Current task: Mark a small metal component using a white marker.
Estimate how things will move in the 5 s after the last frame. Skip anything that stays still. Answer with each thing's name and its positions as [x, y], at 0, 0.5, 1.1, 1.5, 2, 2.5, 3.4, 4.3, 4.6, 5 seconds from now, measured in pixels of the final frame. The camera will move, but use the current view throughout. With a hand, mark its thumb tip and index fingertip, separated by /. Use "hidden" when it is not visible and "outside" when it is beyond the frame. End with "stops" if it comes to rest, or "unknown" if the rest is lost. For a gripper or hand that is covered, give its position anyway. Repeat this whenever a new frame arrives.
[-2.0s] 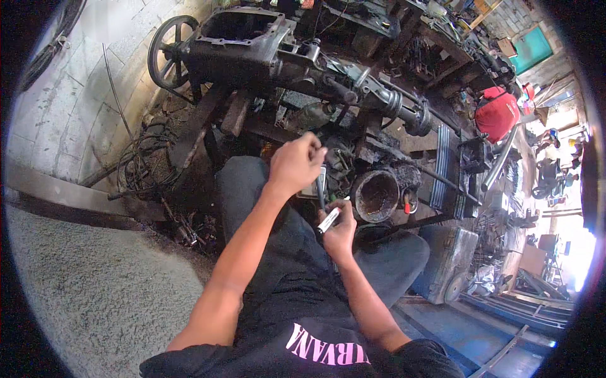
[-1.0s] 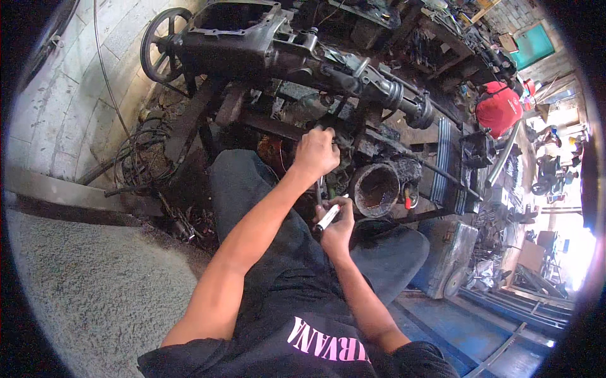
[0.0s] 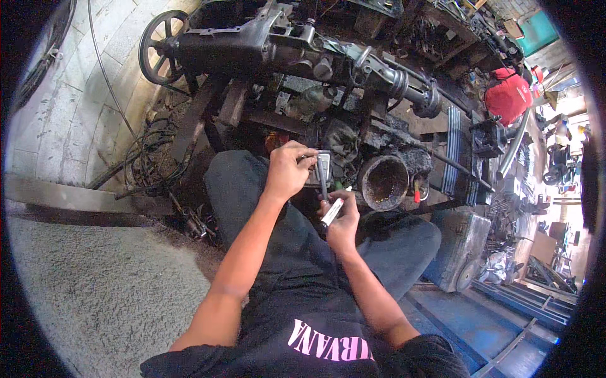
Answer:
white marker pen: [333, 210] [331, 211] [353, 207] [350, 195] [342, 200] [339, 204] [348, 205] stops
right hand: [323, 201]/[332, 195] [324, 201]/[329, 195] [343, 197]/[347, 183] [341, 186]/[337, 179] [330, 191]/[334, 180] [328, 194]/[336, 181] [336, 195]/[337, 190] stops

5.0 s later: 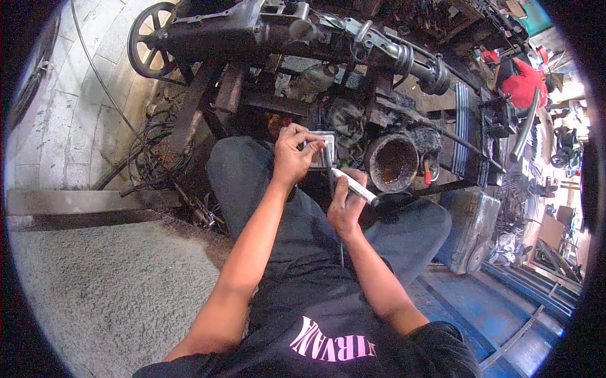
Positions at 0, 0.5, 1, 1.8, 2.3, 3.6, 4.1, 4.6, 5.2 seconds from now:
right hand: [341, 177]/[341, 172] [345, 176]/[345, 172] [348, 173]/[346, 167] [344, 176]/[342, 166] [353, 180]/[349, 168] [336, 183]/[338, 176] stops

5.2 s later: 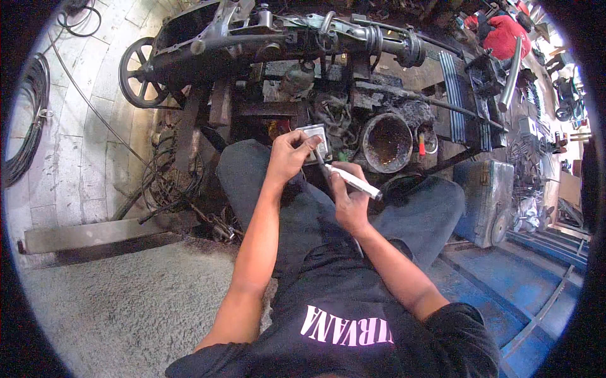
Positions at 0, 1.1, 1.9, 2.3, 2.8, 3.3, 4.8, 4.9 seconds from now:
right hand: [332, 176]/[332, 167] [334, 174]/[333, 168] [335, 172]/[336, 166] [337, 170]/[338, 164] [342, 168]/[343, 163] [338, 171]/[339, 165] stops

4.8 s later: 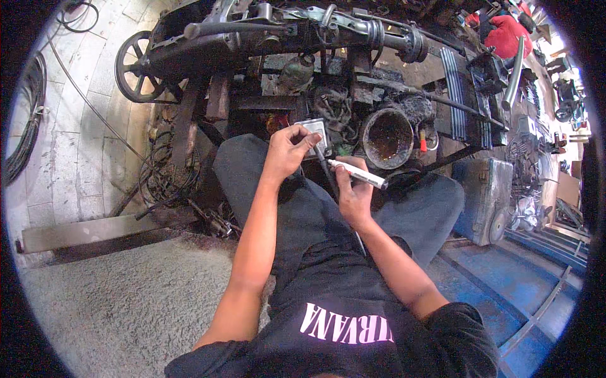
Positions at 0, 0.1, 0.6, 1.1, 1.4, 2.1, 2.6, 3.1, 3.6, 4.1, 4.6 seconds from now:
white marker pen: [358, 174] [356, 174] [357, 174] [356, 176] [362, 184] [393, 202] [405, 207] [366, 180] [347, 174] [341, 180] [343, 182]
long dark metal rod: [336, 190] [336, 190] [335, 189] [336, 190] [335, 190] [356, 180] [325, 173] [331, 189] stops
left hand: [319, 136]/[311, 144] [319, 136]/[311, 144] [319, 136]/[309, 145] [319, 136]/[308, 144] [319, 134]/[311, 143] [345, 173]/[347, 208] [326, 141]/[333, 156] [330, 169]/[328, 179] [313, 159]/[310, 160] [325, 100]/[316, 95] [308, 127]/[307, 119]
right hand: [335, 168]/[336, 162] [334, 167]/[335, 163] [334, 169]/[333, 163] [334, 169]/[333, 163] [343, 176]/[345, 163] [355, 201]/[368, 176] [386, 188]/[396, 172] [347, 173]/[351, 158] [330, 171]/[337, 153] [329, 172]/[334, 157] [330, 174]/[334, 158]

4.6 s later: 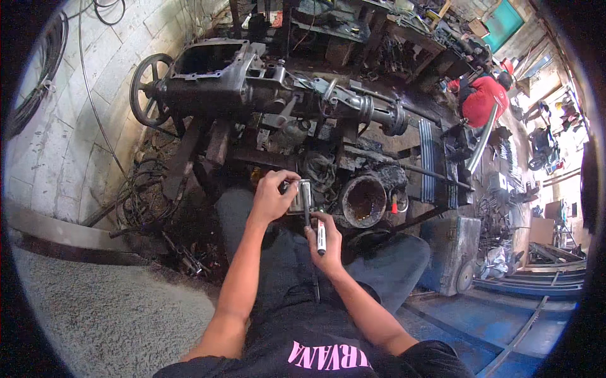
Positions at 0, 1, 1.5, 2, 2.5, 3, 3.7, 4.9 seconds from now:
white marker pen: [321, 236] [321, 238] [322, 235] [335, 224] [333, 221] [329, 220] stops
right hand: [310, 228]/[315, 215] [308, 230]/[314, 217] [309, 227]/[315, 213] [327, 217]/[331, 201] [316, 213]/[318, 209] [312, 213]/[314, 208] stops

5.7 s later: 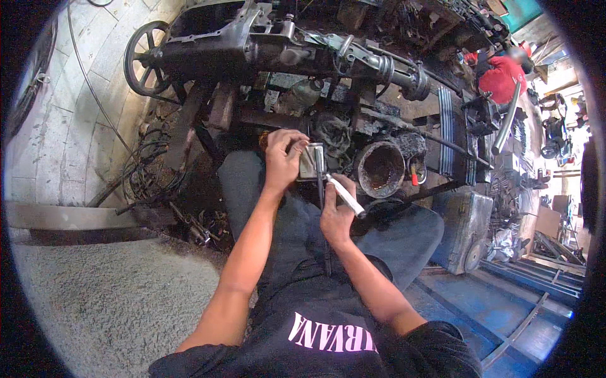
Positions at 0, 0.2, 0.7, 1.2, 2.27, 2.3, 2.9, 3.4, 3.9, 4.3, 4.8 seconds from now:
white marker pen: [346, 196] [344, 203] [340, 209] [349, 203] [344, 196] stops
left hand: [308, 142]/[306, 140] [320, 129]/[314, 127] [316, 124]/[314, 124] [309, 150]/[314, 151] [310, 150]/[311, 153] [310, 150]/[311, 153] [311, 149]/[308, 153] stops
right hand: [330, 184]/[334, 178] [331, 191]/[335, 181] [317, 203]/[333, 183] [335, 191]/[336, 180] [329, 186]/[330, 182] stops

